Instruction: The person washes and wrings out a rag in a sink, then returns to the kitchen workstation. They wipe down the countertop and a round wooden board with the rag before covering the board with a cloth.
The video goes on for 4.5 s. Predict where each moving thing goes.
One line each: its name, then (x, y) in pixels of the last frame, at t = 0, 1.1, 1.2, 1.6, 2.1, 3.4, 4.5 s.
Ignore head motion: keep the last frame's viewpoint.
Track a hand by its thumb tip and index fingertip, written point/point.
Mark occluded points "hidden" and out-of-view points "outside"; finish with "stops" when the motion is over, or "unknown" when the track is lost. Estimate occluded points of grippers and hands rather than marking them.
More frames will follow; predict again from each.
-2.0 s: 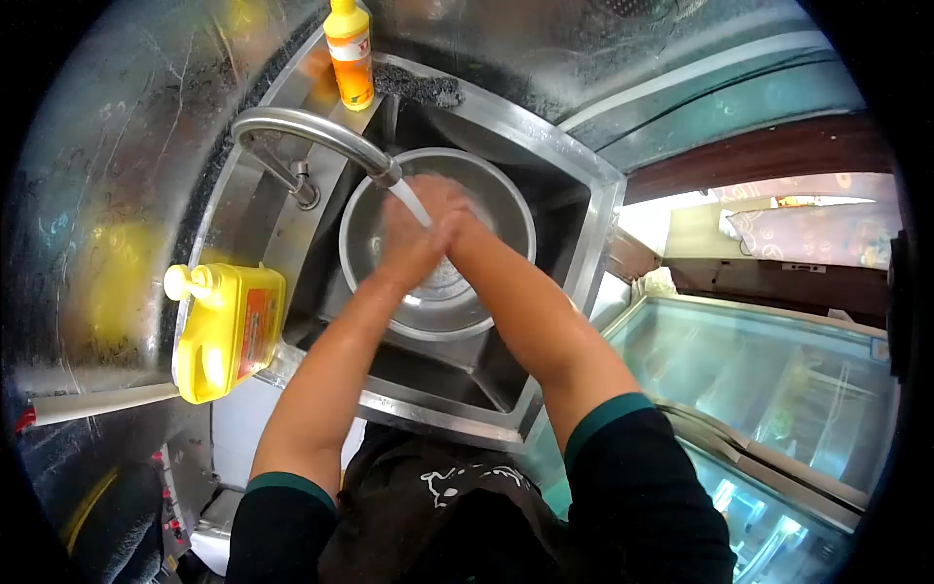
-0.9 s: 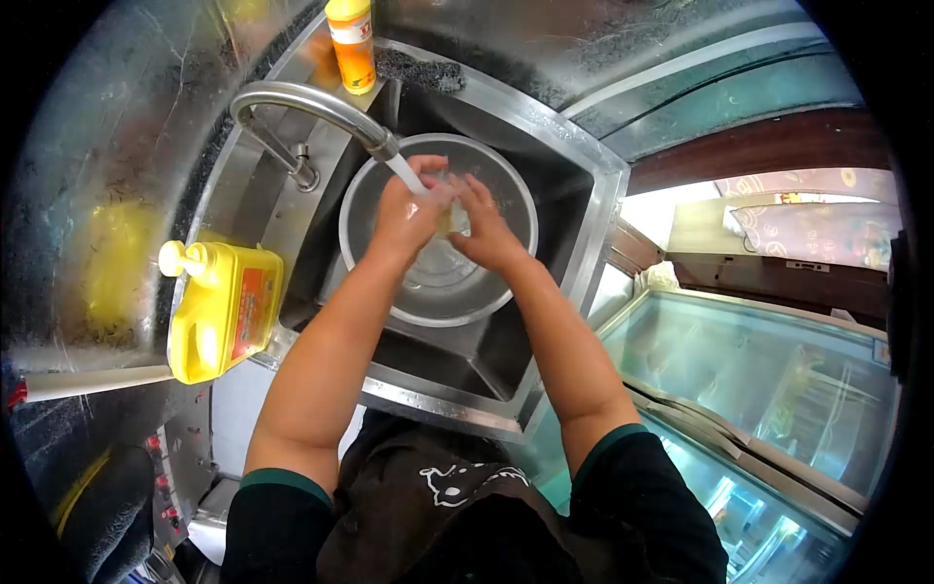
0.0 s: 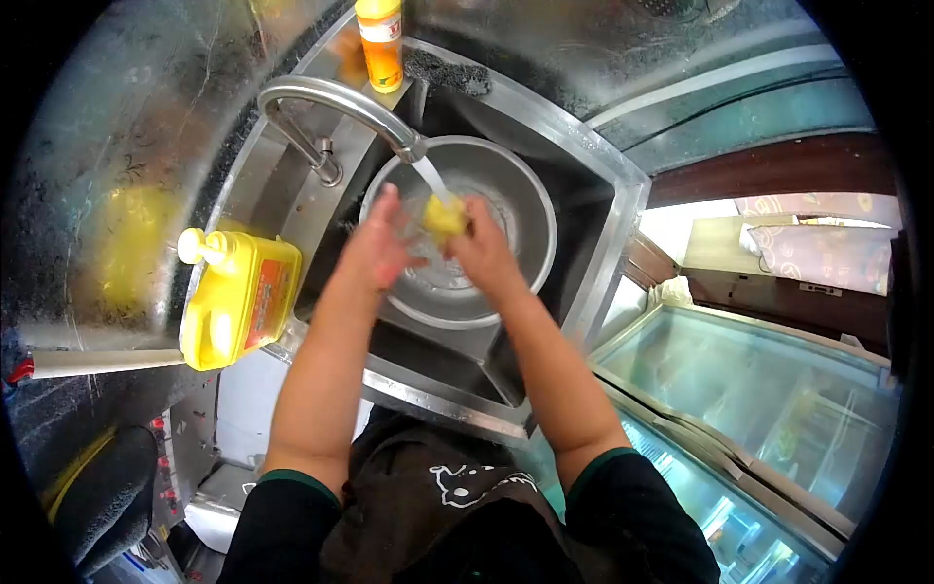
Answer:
yellow rag: (444, 216) (435, 230) (463, 233) (449, 218) (437, 237) (500, 313) (511, 273)
left hand: (397, 191)/(415, 192) (426, 188)/(449, 198) (442, 203)/(460, 206) (420, 184)/(431, 177) (368, 157)/(365, 141) (477, 280)/(523, 280) (500, 292)/(520, 260)
right hand: (450, 229)/(452, 205) (423, 250)/(427, 231) (392, 277)/(403, 252) (466, 184)/(458, 184) (436, 232)/(449, 228) (527, 371)/(501, 351) (503, 302)/(501, 287)

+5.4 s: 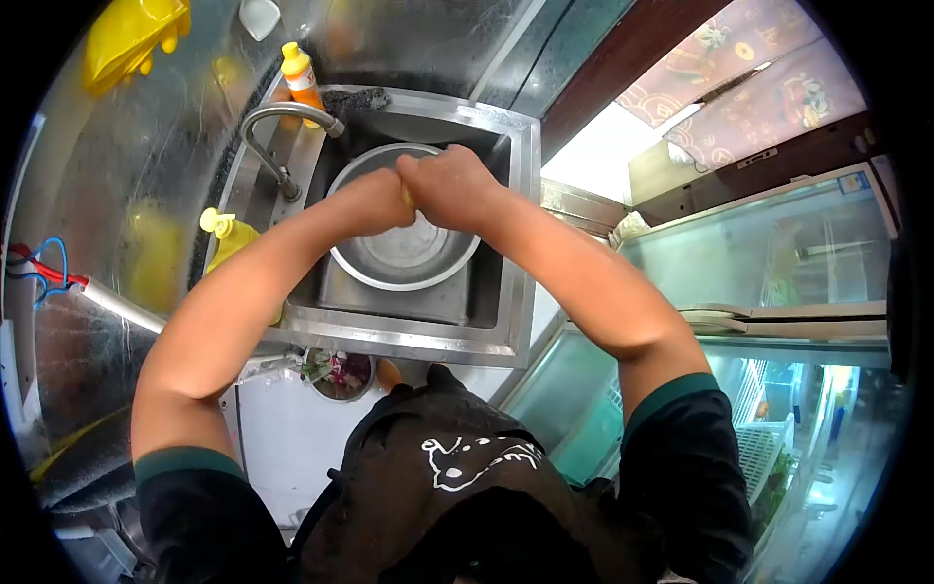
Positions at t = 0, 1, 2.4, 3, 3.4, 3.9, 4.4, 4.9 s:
yellow rag: (407, 194) (528, 184) (627, 215) (662, 183) (704, 144) (731, 109) (700, 64) (685, 34)
red printed split door curtain: (737, 91) (737, 91) (737, 91) (737, 91) (737, 91) (778, 72) (763, 75) (770, 100)
left hand: (405, 211)/(399, 206) (419, 193)/(435, 135) (532, 250)/(503, 231) (648, 169)/(632, 149) (692, 125)/(688, 115) (687, 32)/(682, 14) (683, 10)/(685, 7) (683, 33)/(683, 34)
right hand: (424, 197)/(421, 182) (515, 212)/(525, 220) (633, 224)/(627, 218) (664, 172)/(658, 177) (707, 140)/(707, 142) (736, 110)/(742, 112) (706, 64)/(703, 66) (690, 36)/(687, 37)

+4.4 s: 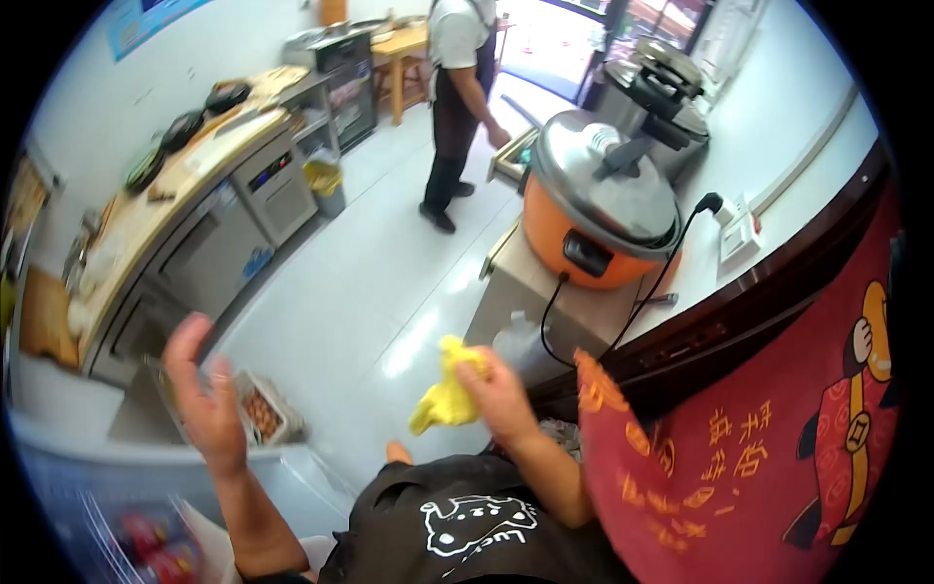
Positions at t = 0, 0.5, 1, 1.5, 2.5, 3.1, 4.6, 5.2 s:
yellow rag: (450, 388) (306, 219) (256, 162) (294, 149) (287, 121) (260, 71) (278, 132) (265, 150)
red printed split door curtain: (759, 460) (353, 40) stops
left hand: (218, 361)/(203, 325) (301, 226)/(304, 219) (258, 148)/(263, 154) (259, 137)/(263, 143) (286, 124)/(301, 123) (242, 68)/(254, 62) (286, 92)/(293, 87) (310, 207)/(311, 208)
right hand: (459, 363)/(453, 360) (319, 211)/(316, 212) (269, 156)/(277, 154) (302, 133)/(306, 138) (255, 119)/(262, 115) (208, 100)/(202, 96) (257, 145)/(260, 134) (245, 156)/(251, 153)

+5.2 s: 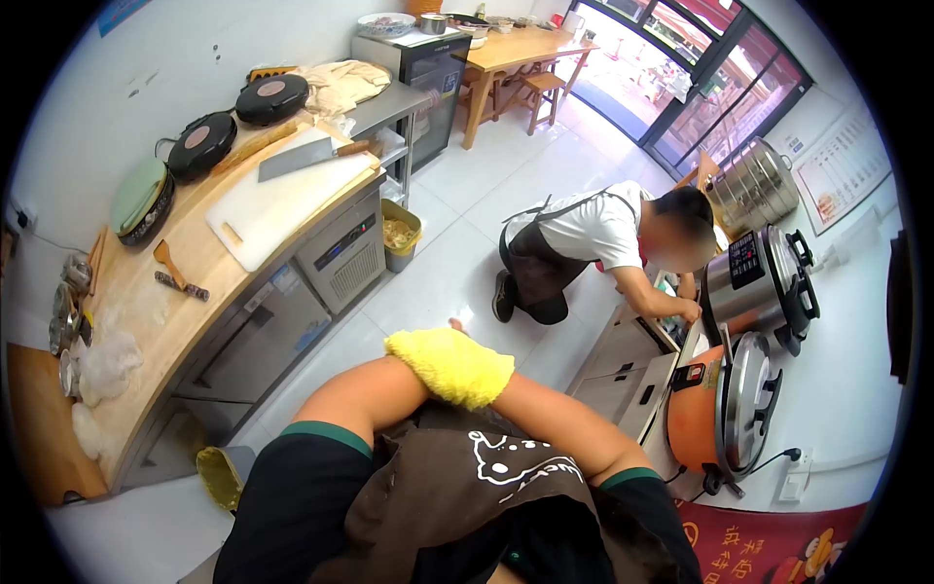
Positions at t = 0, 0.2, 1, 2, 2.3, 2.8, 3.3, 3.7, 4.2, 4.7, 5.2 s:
yellow rag: (451, 365) (394, 383) (478, 292) (502, 328) (487, 335) (500, 334) (525, 303) (517, 304) (516, 304) (478, 318) (383, 356)
left hand: (460, 378)/(454, 370) (477, 342)/(468, 339) (510, 154)/(515, 137) (592, 342)/(611, 314) (546, 349)/(561, 321) (455, 294)/(483, 309) (454, 283)/(470, 268) (460, 283)/(472, 266) (462, 276)/(459, 284) (473, 308)/(477, 308) (389, 354)/(383, 350)
right hand: (412, 373)/(409, 348) (375, 400)/(361, 354) (453, 244)/(454, 234) (677, 295)/(642, 268) (581, 316)/(567, 312) (607, 308)/(597, 310) (602, 299)/(604, 292) (583, 319)/(587, 285) (576, 297)/(578, 301) (516, 342)/(513, 323) (809, 523)/(835, 488)

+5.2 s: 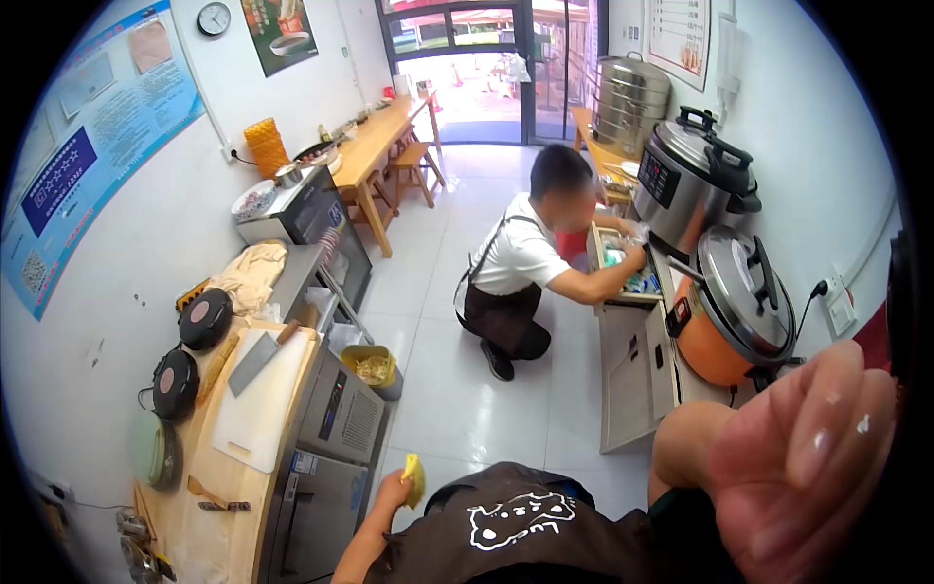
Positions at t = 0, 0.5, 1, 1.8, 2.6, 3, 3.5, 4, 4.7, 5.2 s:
yellow rag: (413, 479) (410, 492) (377, 429) (423, 570) outside outside outside outside hidden hidden
light blue face mask: hidden hidden hidden hidden hidden hidden hidden hidden (501, 370) (516, 344)
left hand: (411, 478)/(407, 477) (405, 491)/(404, 490) (336, 448)/(338, 419) outside outside outside outside outside (397, 486)/(372, 461) (492, 366)/(498, 362)
right hand: (707, 553)/(699, 532) (754, 510)/(775, 437) (381, 415)/(378, 394) (398, 578)/(392, 581) (459, 432)/(456, 425) (460, 429)/(455, 422) (541, 481)/(529, 476) (529, 499)/(516, 492) (520, 317)/(506, 320) (568, 296)/(564, 296)

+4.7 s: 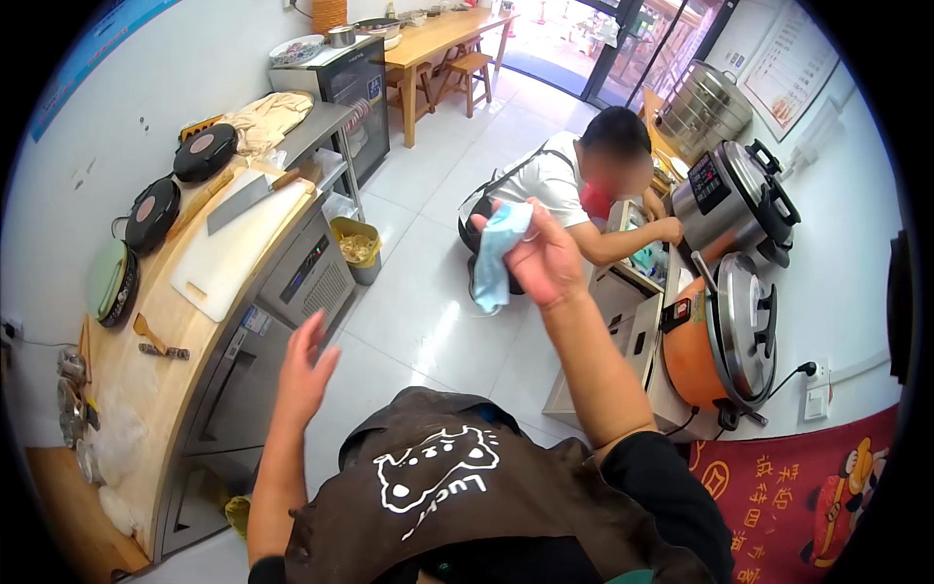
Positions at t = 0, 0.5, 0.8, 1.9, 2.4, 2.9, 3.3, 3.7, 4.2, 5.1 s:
light blue face mask: (498, 254) (520, 238) (514, 239) (471, 247) (481, 204) (490, 211) (443, 240) (398, 248) hidden hidden
left hand: (337, 352)/(319, 315) (489, 248)/(495, 248) (495, 228)/(500, 238) (457, 209)/(446, 214) (437, 164)/(428, 168) (435, 197)/(438, 182) (384, 217)/(376, 209) (176, 183)/(181, 227) (82, 263)/(103, 288) (293, 237)/(338, 221)
right hand: (540, 204)/(523, 202) (590, 216)/(585, 215) (574, 248)/(586, 210) (511, 230)/(515, 245) (536, 199)/(543, 207) (547, 200)/(554, 210) (504, 273)/(540, 260) (638, 350)/(648, 350) unknown

